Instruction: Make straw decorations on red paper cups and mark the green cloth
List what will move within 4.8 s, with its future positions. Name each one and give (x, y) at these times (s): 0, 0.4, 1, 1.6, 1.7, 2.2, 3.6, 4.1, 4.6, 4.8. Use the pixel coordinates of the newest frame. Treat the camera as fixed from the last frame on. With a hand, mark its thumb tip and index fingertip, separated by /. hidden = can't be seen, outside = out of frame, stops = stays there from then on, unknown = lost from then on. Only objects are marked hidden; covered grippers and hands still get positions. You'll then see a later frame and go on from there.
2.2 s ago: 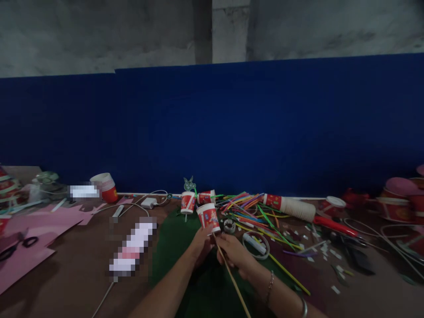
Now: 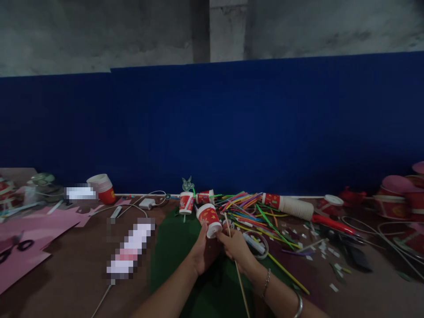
red paper cup: (209, 220) (203, 219) (214, 225) (195, 215) stops
long wooden stick: (237, 268) (243, 266) (227, 276) (227, 270) stops
short white straw: hidden hidden hidden hidden hidden hidden (240, 195) (233, 232) (233, 213) (233, 207)
left hand: (208, 221)/(226, 228) (216, 230)/(207, 219) (219, 237)/(208, 216) (185, 222)/(181, 214) (185, 222)/(182, 214) (199, 226)/(192, 213) (210, 233)/(215, 227) (220, 233)/(223, 227) (219, 230)/(222, 234) (221, 228)/(223, 235)
right hand: (216, 232)/(222, 240) (227, 230)/(225, 229) (212, 236)/(218, 215) (195, 223)/(202, 213) (194, 224)/(203, 215) (233, 205)/(231, 205) (239, 197)/(237, 197) (219, 219)/(217, 222) (230, 209)/(232, 218) (231, 211)/(237, 218)

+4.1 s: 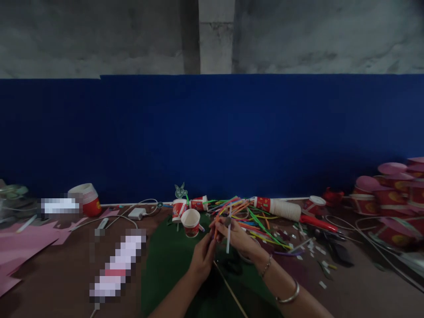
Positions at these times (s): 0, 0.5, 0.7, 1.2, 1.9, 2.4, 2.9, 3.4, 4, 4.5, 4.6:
short white straw: (229, 238) (228, 219) (228, 212) (227, 198) (239, 195) (241, 195) (199, 259) (225, 207) hidden hidden hidden
purple straw: (213, 234) (213, 234) (218, 229) (225, 214) (226, 214) (226, 208) (210, 245) (214, 253) (209, 252) (209, 244) (209, 244)
orange straw: hidden (215, 231) (215, 234) (212, 233) (213, 235) (214, 235) (216, 240) (218, 245) hidden hidden hidden
left hand: (216, 240)/(219, 234) (215, 238)/(217, 242) (216, 235)/(218, 243) (213, 237)/(220, 237) (213, 235)/(222, 237) (216, 237)/(219, 232) unknown
right hand: (214, 226)/(213, 229) (225, 215)/(227, 224) (226, 217)/(232, 223) (236, 208)/(240, 214) (233, 206)/(235, 209) (236, 207)/(237, 208) (211, 260)/(206, 252) (222, 218)/(225, 227) (247, 222)/(247, 223) stops

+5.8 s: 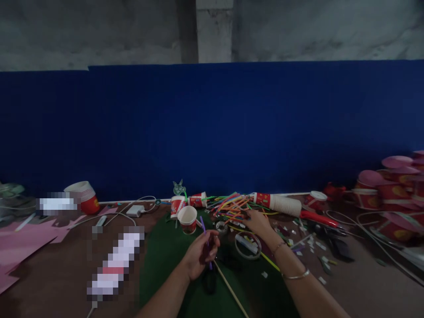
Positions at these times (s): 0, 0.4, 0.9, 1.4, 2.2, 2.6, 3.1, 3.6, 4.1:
short white straw: hidden hidden (259, 187) (244, 197) (264, 194) (267, 183) (257, 186) (215, 216) (214, 220)
purple straw: (207, 243) (207, 243) (207, 244) (206, 242) (218, 225) hidden hidden hidden hidden
bunch of red and orange straws: hidden hidden (252, 196) (230, 209) (248, 198) (257, 195) (252, 181) (203, 221) (206, 230)
right hand: (244, 219)/(243, 218) (242, 219)/(239, 215) (246, 199)/(250, 202) (235, 209)/(234, 213) (254, 195)/(247, 201) (258, 190)/(254, 195) (252, 191)/(245, 192) (223, 232)/(220, 238) (228, 235)/(228, 241)

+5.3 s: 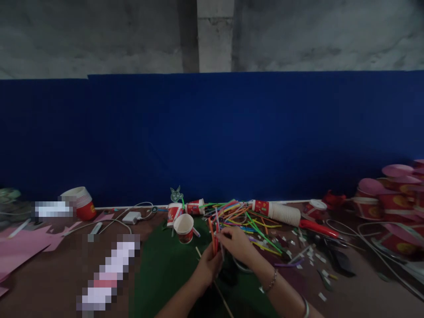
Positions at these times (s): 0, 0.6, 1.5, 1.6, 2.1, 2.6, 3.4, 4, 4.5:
short white straw: (217, 220) (221, 230) hidden hidden hidden hidden hidden hidden hidden
bunch of red and orange straws: (214, 243) (214, 245) (219, 245) (219, 246) (217, 254) (219, 252) (210, 256) (213, 257) (215, 262)
left hand: (227, 247)/(225, 248) (220, 241)/(224, 252) (227, 249)/(233, 251) (226, 248)/(232, 253) (227, 249)/(234, 252) (228, 251)/(235, 256) (216, 238)/(223, 239) (221, 242)/(229, 247) (226, 248)/(233, 256)
right hand: (218, 234)/(222, 245) (219, 242)/(218, 239) (223, 224)/(225, 230) (224, 222)/(225, 227) (221, 227)/(222, 223) (222, 233)/(216, 227) (230, 231)/(232, 234) (230, 227)/(224, 224) (218, 234)/(216, 233)

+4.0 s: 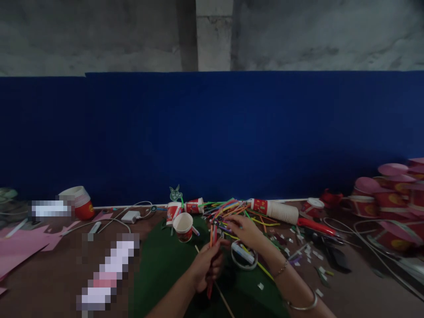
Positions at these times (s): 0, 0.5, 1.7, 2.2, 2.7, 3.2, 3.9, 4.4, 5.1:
bunch of red and orange straws: (212, 255) (214, 260) (218, 251) (214, 247) (203, 248) (204, 242) (207, 240) stops
left hand: (220, 241)/(228, 245) (226, 247)/(232, 254) (224, 241)/(226, 252) (220, 237)/(221, 247) (209, 229)/(211, 238) (209, 229)/(212, 237) (219, 240)/(218, 230) stops
right hand: (229, 226)/(223, 223) (217, 233)/(215, 231) (219, 230)/(218, 232) (227, 221)/(227, 232) (224, 240)/(219, 237) (220, 238)/(216, 236) (220, 236)/(221, 242) (224, 238)/(221, 242) (226, 240)/(224, 242)

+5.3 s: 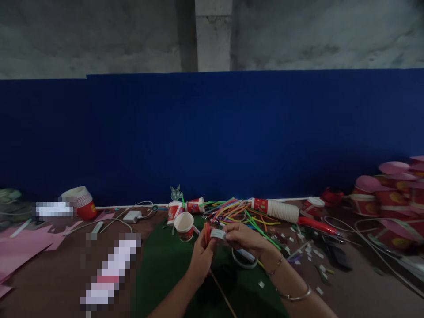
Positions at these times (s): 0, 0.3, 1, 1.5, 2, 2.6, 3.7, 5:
left hand: (217, 237)/(215, 228) (219, 239)/(218, 229) (217, 239)/(216, 230) (218, 240)/(219, 238) (219, 241)/(220, 231) stops
right hand: (226, 238)/(222, 240) (222, 237)/(225, 241) (224, 238)/(224, 242) (225, 241)/(224, 246) (223, 239)/(227, 244) (223, 238)/(223, 242) (226, 242)/(224, 248) (226, 240)/(224, 246)

